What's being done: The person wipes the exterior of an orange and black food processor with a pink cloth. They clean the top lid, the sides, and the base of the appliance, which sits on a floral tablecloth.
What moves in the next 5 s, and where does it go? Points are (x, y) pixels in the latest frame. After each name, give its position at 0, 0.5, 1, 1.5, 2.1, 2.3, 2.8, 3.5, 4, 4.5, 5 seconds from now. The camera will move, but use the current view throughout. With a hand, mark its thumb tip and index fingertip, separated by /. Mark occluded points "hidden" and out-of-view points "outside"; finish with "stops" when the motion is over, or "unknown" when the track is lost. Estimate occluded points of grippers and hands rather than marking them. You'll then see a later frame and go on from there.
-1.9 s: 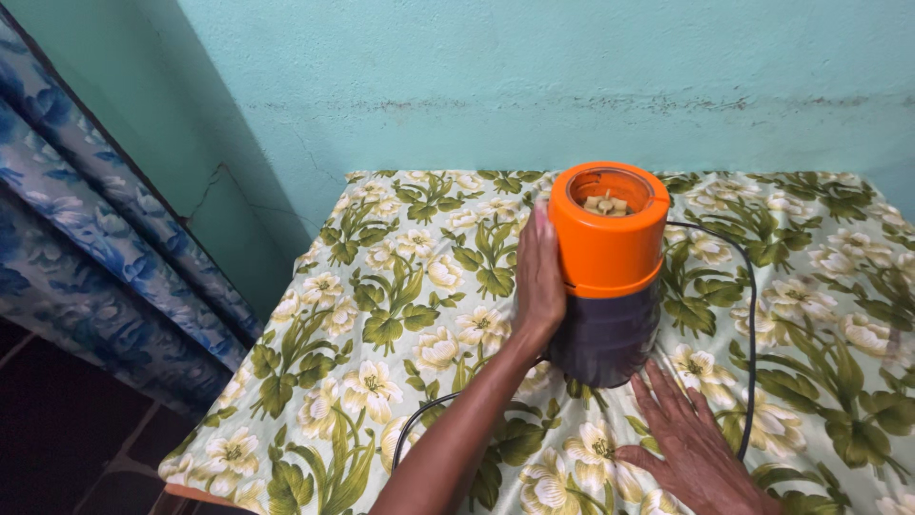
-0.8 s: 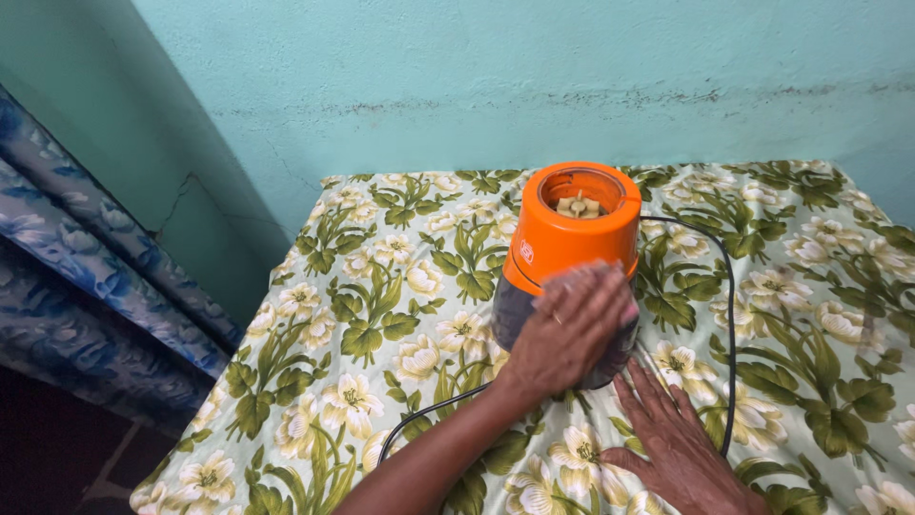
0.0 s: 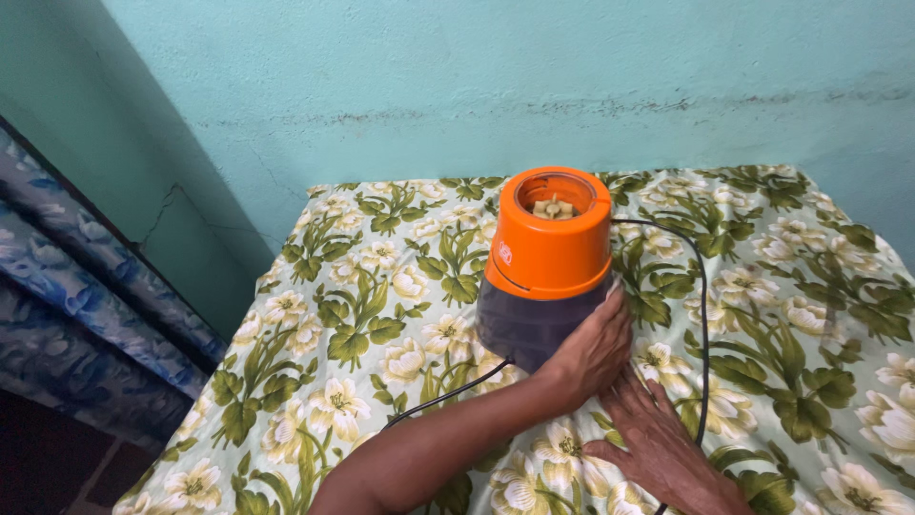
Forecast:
pink cloth: (615, 290) (587, 295) (619, 285) (583, 305) (612, 328) (593, 349) (613, 293) (561, 332) (529, 268) (488, 239) (493, 239)
left hand: (616, 361)/(626, 324) (577, 356)/(615, 318) (625, 356)/(630, 315) (577, 364)/(617, 327) (592, 385)/(625, 347) (569, 397)/(615, 366) (610, 366)/(624, 323) (548, 386)/(589, 358) (541, 295)/(517, 243) (480, 247)/(484, 232) (489, 252)/(490, 226)
right hand: (586, 445)/(604, 379) (590, 447)/(603, 378) (591, 442)/(609, 383) (595, 447)/(608, 380) (631, 403)/(641, 362) (629, 401)/(637, 359) (629, 396)/(643, 352) (627, 397)/(639, 353) (619, 396)/(630, 354) (614, 399)/(625, 357) (613, 401)/(624, 361)

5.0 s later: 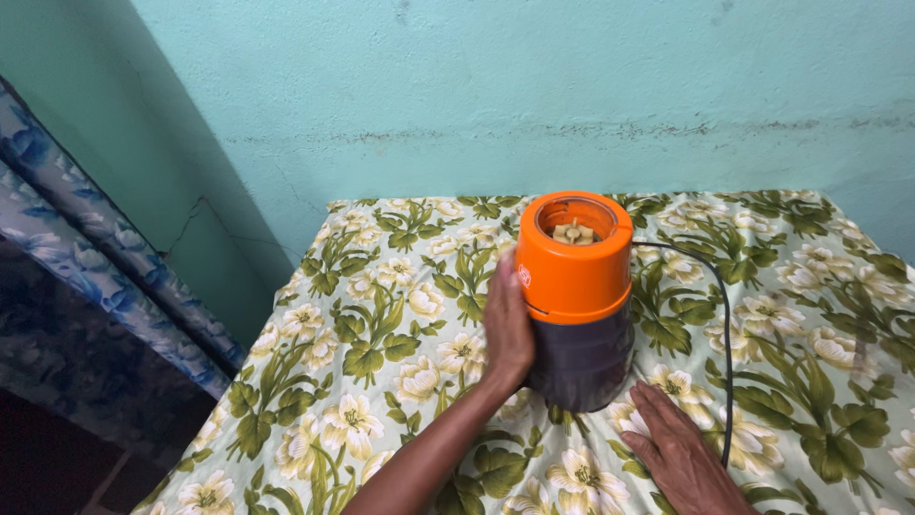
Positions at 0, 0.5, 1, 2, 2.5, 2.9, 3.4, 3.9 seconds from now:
orange and black food processor: (573, 300) (573, 300) (573, 300) (571, 305) (565, 304) (567, 255) (557, 281) (565, 288)
pink cloth: (512, 263) (591, 322) (543, 273) (517, 231) (517, 235) (525, 235) (540, 258) (589, 294)
left hand: (507, 276)/(509, 250) (598, 376)/(616, 337) (559, 300)/(536, 250) (554, 290)/(519, 196) (557, 301)/(523, 201) (611, 264)/(500, 201) (602, 271)/(506, 236) (600, 350)/(611, 297)
right hand: (628, 431)/(640, 391) (628, 437)/(638, 394) (630, 436)/(639, 395) (581, 282)/(637, 208) (627, 228)/(607, 212) (638, 147)/(566, 165) (587, 162)/(543, 196) (625, 319)/(630, 257)

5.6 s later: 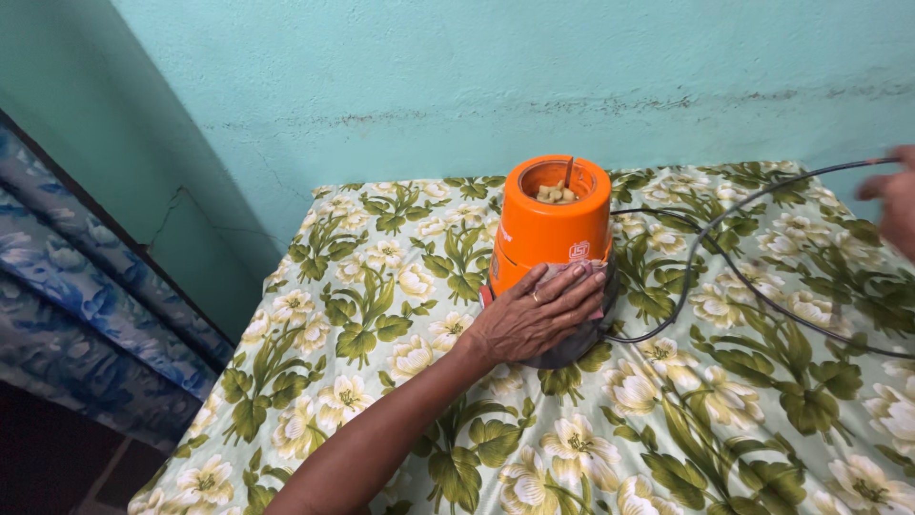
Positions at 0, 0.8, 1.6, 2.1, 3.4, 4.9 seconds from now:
pink cloth: (575, 278) (585, 298) (601, 255) (602, 326) (520, 291) (521, 238)
black power cord: hidden (761, 288) (727, 357) stops
left hand: (572, 325)/(602, 292) (573, 343)/(607, 316) (605, 310)/(620, 274) (580, 357)/(619, 324) (536, 313)/(507, 266) (530, 254)/(506, 208)

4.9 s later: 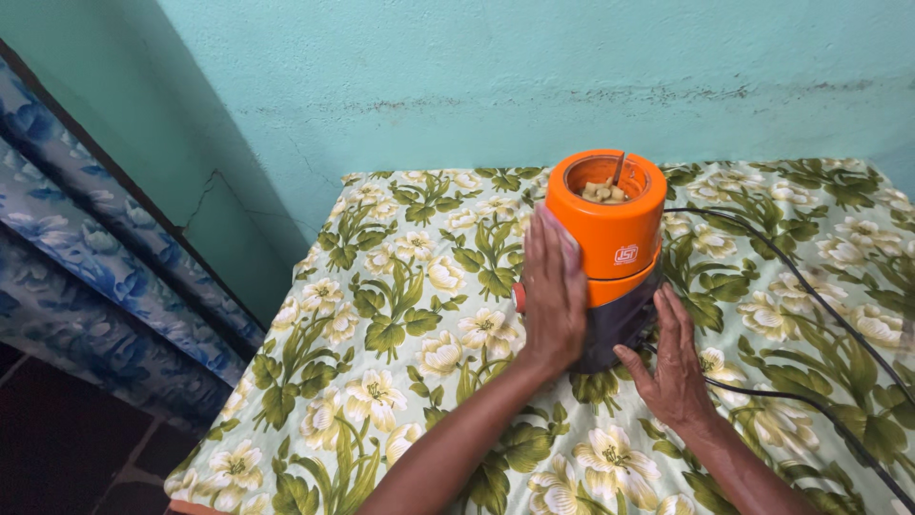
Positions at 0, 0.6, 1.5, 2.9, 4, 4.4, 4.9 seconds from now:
pink cloth: (563, 243) (582, 185) (518, 149) (582, 196) (605, 259) (617, 279) (530, 247)
left hand: (573, 261)/(548, 211) (668, 214)/(655, 172) (516, 113)/(531, 126) (620, 241)/(629, 188) (636, 315)/(659, 276) (619, 328)/(651, 291) (544, 266)/(534, 229)

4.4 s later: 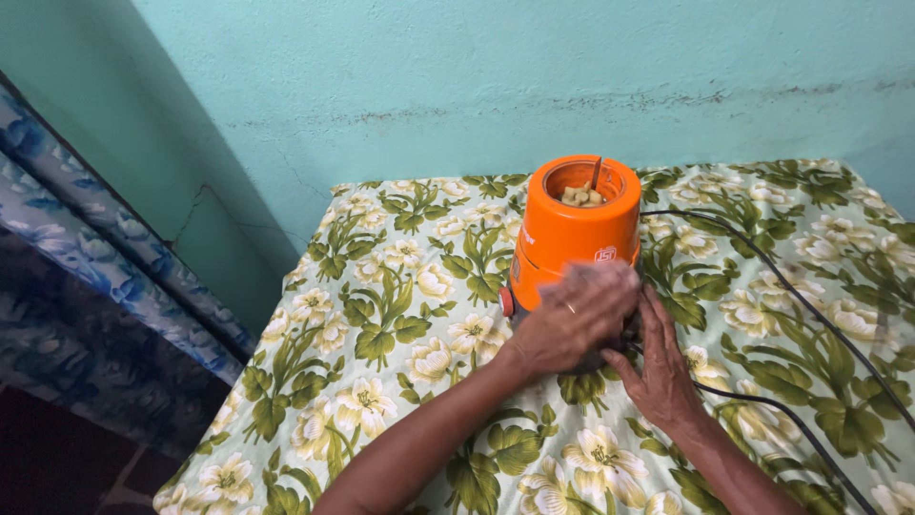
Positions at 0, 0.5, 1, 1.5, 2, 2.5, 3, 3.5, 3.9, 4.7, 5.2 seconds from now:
pink cloth: (600, 280) (515, 250) (520, 260) (525, 269) (595, 329) (557, 350) (604, 324) (581, 347) (557, 340) (594, 333) (586, 318)
left hand: (603, 328)/(633, 290) (529, 269)/(519, 233) (511, 238)/(527, 226) (547, 283)/(515, 253) (609, 392)/(625, 345) (547, 408)/(579, 375) (596, 375)/(632, 343) (557, 388)/(598, 367) (544, 385)/(581, 363) (588, 388)/(619, 349) (574, 365)/(614, 338)
right hand: (608, 353)/(644, 295) (607, 353)/(644, 295) (610, 355)/(645, 297) (611, 355)/(647, 297) (656, 339)/(647, 298) (673, 338)/(649, 300) (672, 335)/(650, 298) (682, 338)/(661, 295) (681, 333)/(655, 296) (683, 338)/(658, 294) (618, 354)/(648, 297)

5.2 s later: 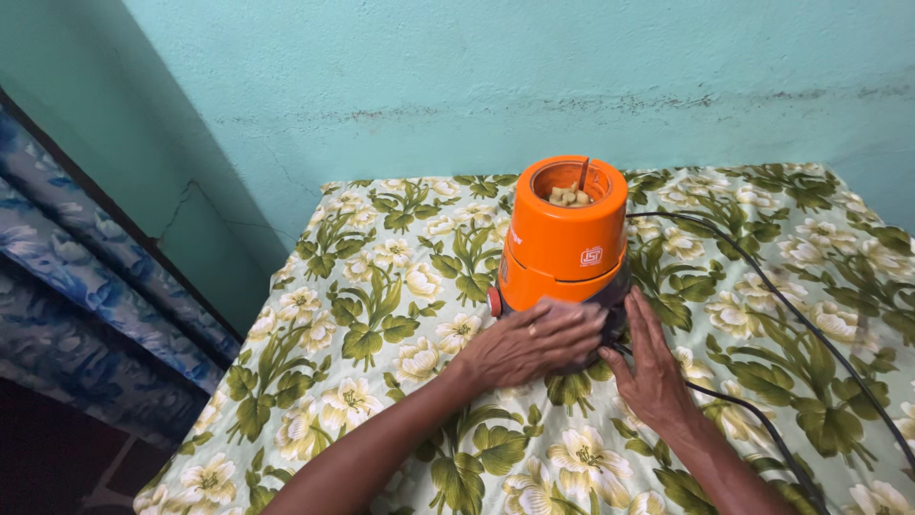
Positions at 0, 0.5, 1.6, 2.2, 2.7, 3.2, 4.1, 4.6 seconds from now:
pink cloth: (572, 315) (599, 264) (576, 236) (518, 263) (542, 290) (598, 248) (595, 254) (600, 268)
left hand: (560, 362)/(599, 334) (595, 322)/(624, 283) (598, 281)/(601, 234) (568, 280)/(502, 239) (574, 344)/(554, 283) (610, 295)/(617, 241) (608, 310)/(627, 264) (597, 327)/(625, 289)

